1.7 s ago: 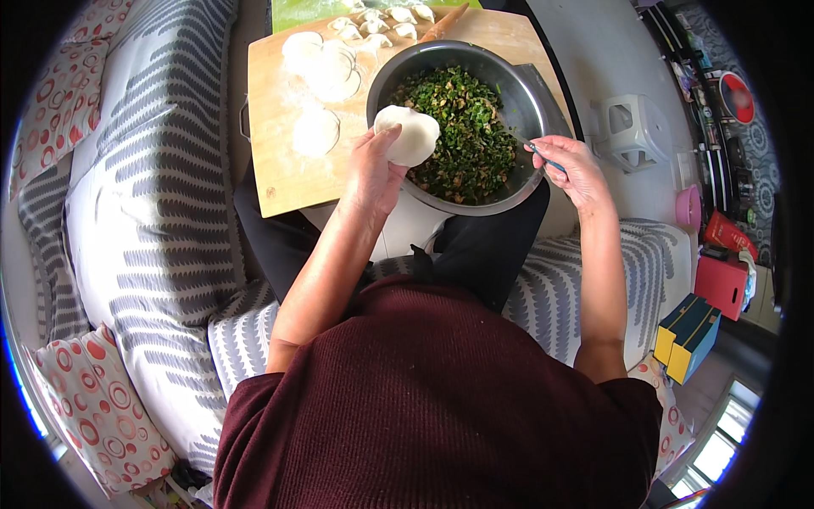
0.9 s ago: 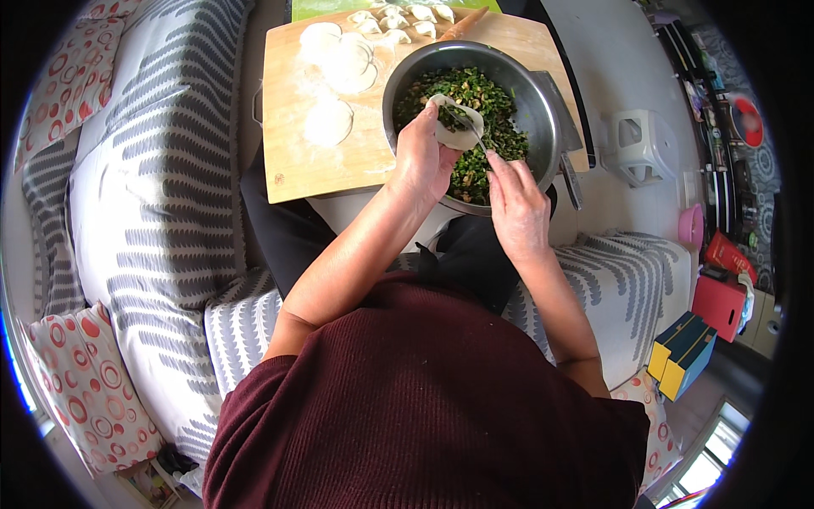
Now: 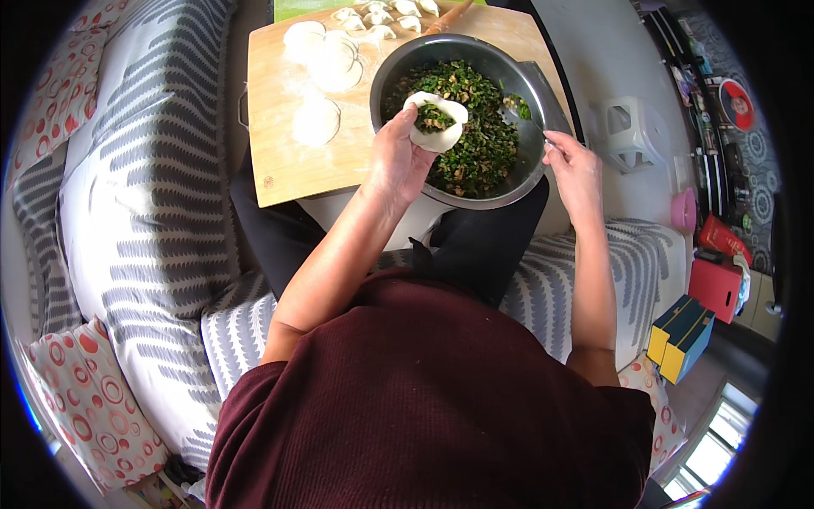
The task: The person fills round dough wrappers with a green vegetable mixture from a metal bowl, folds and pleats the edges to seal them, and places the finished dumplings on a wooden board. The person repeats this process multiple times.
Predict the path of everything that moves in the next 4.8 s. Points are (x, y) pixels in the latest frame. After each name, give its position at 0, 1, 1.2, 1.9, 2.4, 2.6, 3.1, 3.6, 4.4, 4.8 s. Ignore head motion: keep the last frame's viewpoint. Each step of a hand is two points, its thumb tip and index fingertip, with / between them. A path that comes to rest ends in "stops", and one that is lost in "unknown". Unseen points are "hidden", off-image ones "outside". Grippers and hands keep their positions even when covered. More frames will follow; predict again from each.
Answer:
metal spoon with blue handle: (539, 132) (523, 140) (519, 134) (526, 135) (485, 137) (459, 142) (503, 132) (480, 142) hidden hidden
round dough wrapper: (435, 121) (430, 124) (429, 124) (428, 125) (437, 120) (437, 115) (433, 119) (440, 128) (449, 135) (451, 143)
left hand: (409, 102)/(432, 98) (405, 105)/(430, 101) (405, 105)/(429, 101) (404, 107)/(426, 101) (415, 104)/(437, 97) (412, 99)/(435, 93) (409, 101)/(433, 97) (414, 106)/(439, 105) (441, 121)/(466, 114) (447, 123)/(473, 125)
right hand: (547, 145)/(544, 133) (539, 148)/(530, 144) (534, 141)/(527, 138) (538, 137)/(527, 133) (502, 162)/(497, 141) (474, 183)/(469, 157) (512, 167)/(509, 143) (482, 172)/(486, 151) (468, 155)/(473, 148) (468, 146)/(476, 141)

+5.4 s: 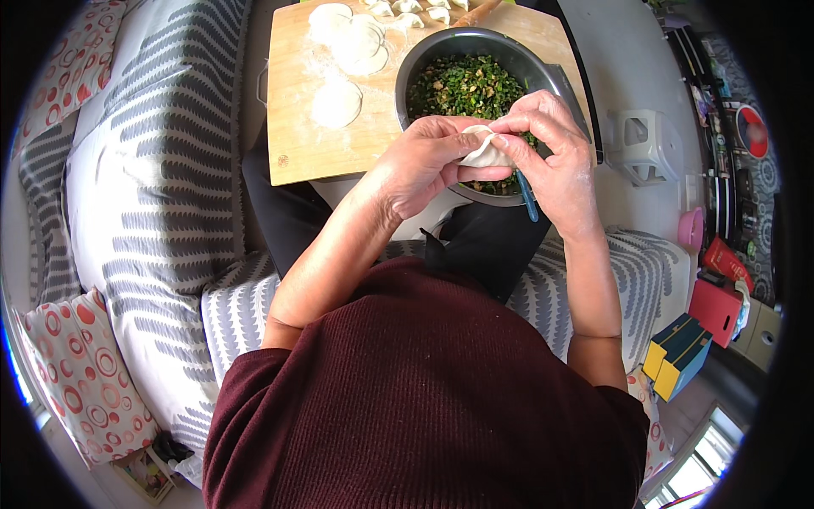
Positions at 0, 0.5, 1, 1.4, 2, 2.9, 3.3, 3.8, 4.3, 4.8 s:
round dough wrapper: (483, 145) (484, 140) (484, 139) (474, 125) (477, 129) (467, 111) (476, 121) (479, 126) stops
left hand: (481, 124)/(506, 134) (473, 115)/(503, 124) (456, 104)/(498, 118) (479, 128)/(489, 109) (480, 131)/(494, 126) (467, 110)/(485, 92) (487, 137)/(489, 109) (498, 143)/(493, 115) (500, 144)/(492, 113) (500, 146)/(493, 103)
right hand: (494, 139)/(501, 130) (497, 136)/(495, 118) (485, 124)/(485, 119) (477, 108)/(468, 94) (459, 112)/(459, 111) (483, 144)/(497, 115) (501, 132)/(508, 114) (514, 131)/(517, 118) (506, 126)/(509, 116) (498, 125)/(498, 107)

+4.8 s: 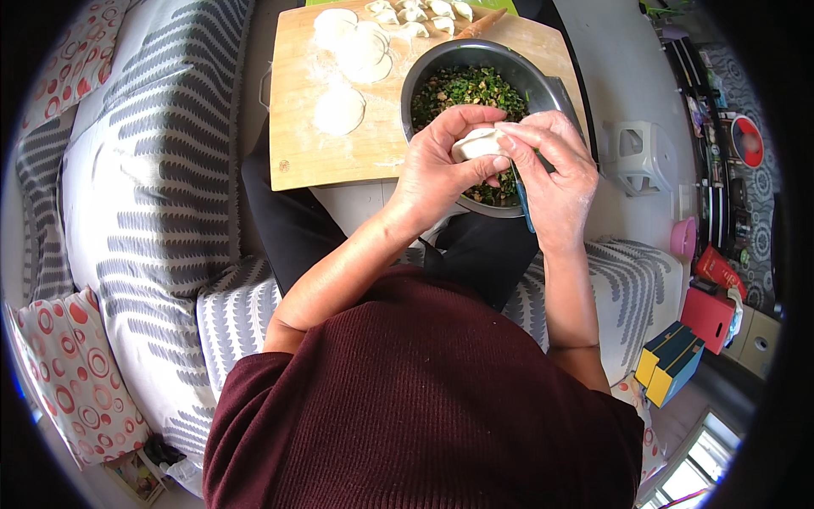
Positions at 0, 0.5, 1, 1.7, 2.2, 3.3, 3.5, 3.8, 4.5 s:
round dough wrapper: (481, 144) (485, 148) (483, 153) (477, 152) (485, 199) (428, 116) (427, 115) (430, 108) (429, 116)
left hand: (505, 160)/(498, 117) (501, 159)/(501, 131) (451, 107)/(495, 109) (455, 111)/(492, 151) (484, 142)/(493, 190) (396, 88)/(463, 112) (400, 90)/(459, 103) (408, 91)/(455, 99) (382, 86)/(461, 105)
right hand: (504, 139)/(504, 122) (501, 141)/(499, 121) (483, 128)/(479, 120) (509, 124)/(448, 104) (502, 152)/(464, 132) (461, 114)/(462, 107) (450, 117)/(452, 109) (450, 116)/(456, 115) (505, 107)/(505, 98)

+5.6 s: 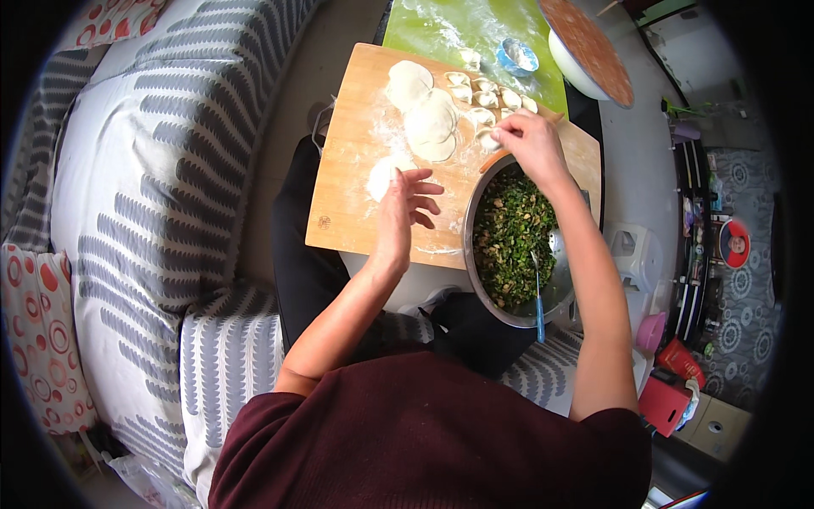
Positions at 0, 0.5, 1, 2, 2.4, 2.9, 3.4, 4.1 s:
metal spoon with blue handle: (538, 295) (538, 295) (538, 295) (538, 295) (538, 295) (538, 295) (538, 295) (578, 256)
round dough wrapper: (387, 178) (387, 178) (399, 186) (395, 177) (386, 172) (356, 169) (357, 176) (490, 242)
round dough wrapper: hidden hidden hidden (396, 161) (413, 177) (389, 180) stops
left hand: (394, 168)/(430, 174) (376, 177)/(370, 168) (384, 173)/(378, 170) (381, 163)/(388, 166) (356, 161)/(365, 160) (339, 156)/(347, 148) (346, 162)/(356, 145) (482, 233)/(483, 214)
right hand: (496, 134)/(500, 134) (484, 127)/(487, 123) (420, 147)/(424, 145) (401, 176)/(411, 168) (420, 160)/(420, 158) (441, 153)/(446, 148) (516, 193)/(516, 184) (577, 256)/(579, 246)

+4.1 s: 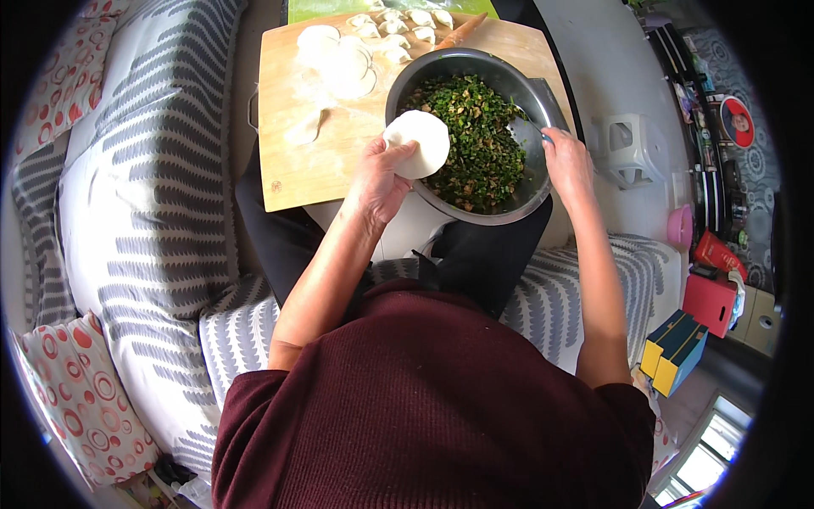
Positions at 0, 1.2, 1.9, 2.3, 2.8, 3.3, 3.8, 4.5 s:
metal spoon with blue handle: (539, 136) (531, 155) (468, 153) (497, 151) (529, 149) (539, 161) (500, 149) (486, 149)
round dough wrapper: (417, 144) (456, 139) (453, 127) (452, 128) (450, 132) (449, 135) (457, 130) (445, 127)
left hand: (413, 141)/(413, 124) (440, 120)/(457, 113) (423, 108)/(449, 105) (417, 106)/(451, 100) unknown
right hand: (546, 141)/(545, 131) (540, 159)/(528, 152) (479, 194)/(472, 166) (504, 177)/(503, 154) (535, 153)/(534, 147) (551, 166)/(540, 160) (512, 174)/(508, 152) (496, 184)/(495, 156)

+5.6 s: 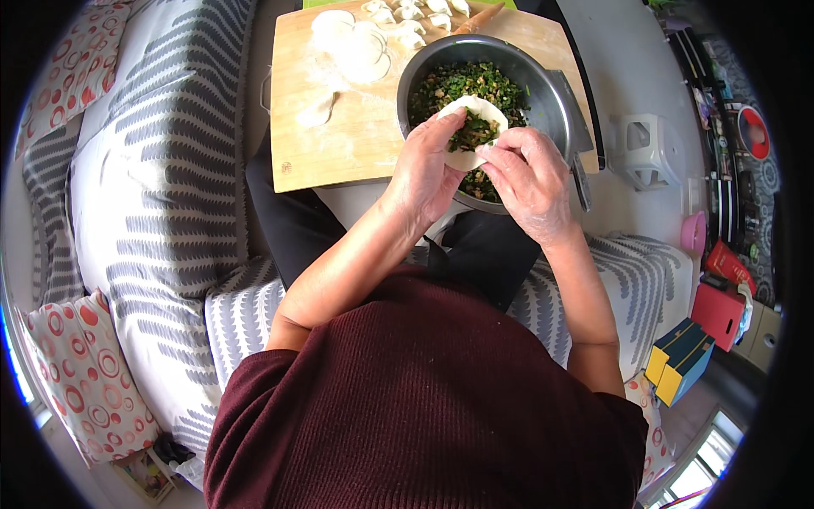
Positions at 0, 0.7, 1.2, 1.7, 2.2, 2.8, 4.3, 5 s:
round dough wrapper: (472, 131) (482, 138) (483, 145) (487, 142) (485, 131) (476, 129) (473, 116) (481, 124)
left hand: (455, 109)/(479, 106) (477, 115)/(502, 118) (484, 121)/(504, 119) (473, 121)/(502, 128) (455, 102)/(504, 114) (485, 132)/(492, 119) (475, 125)/(488, 113) (492, 134)/(496, 115)
right hand: (484, 161)/(491, 156) (499, 141)/(506, 133) (501, 137)/(510, 128) (503, 139)/(496, 114) (497, 121)/(497, 115) (477, 117)/(468, 105) (513, 103)/(505, 89) (518, 124)/(520, 111)

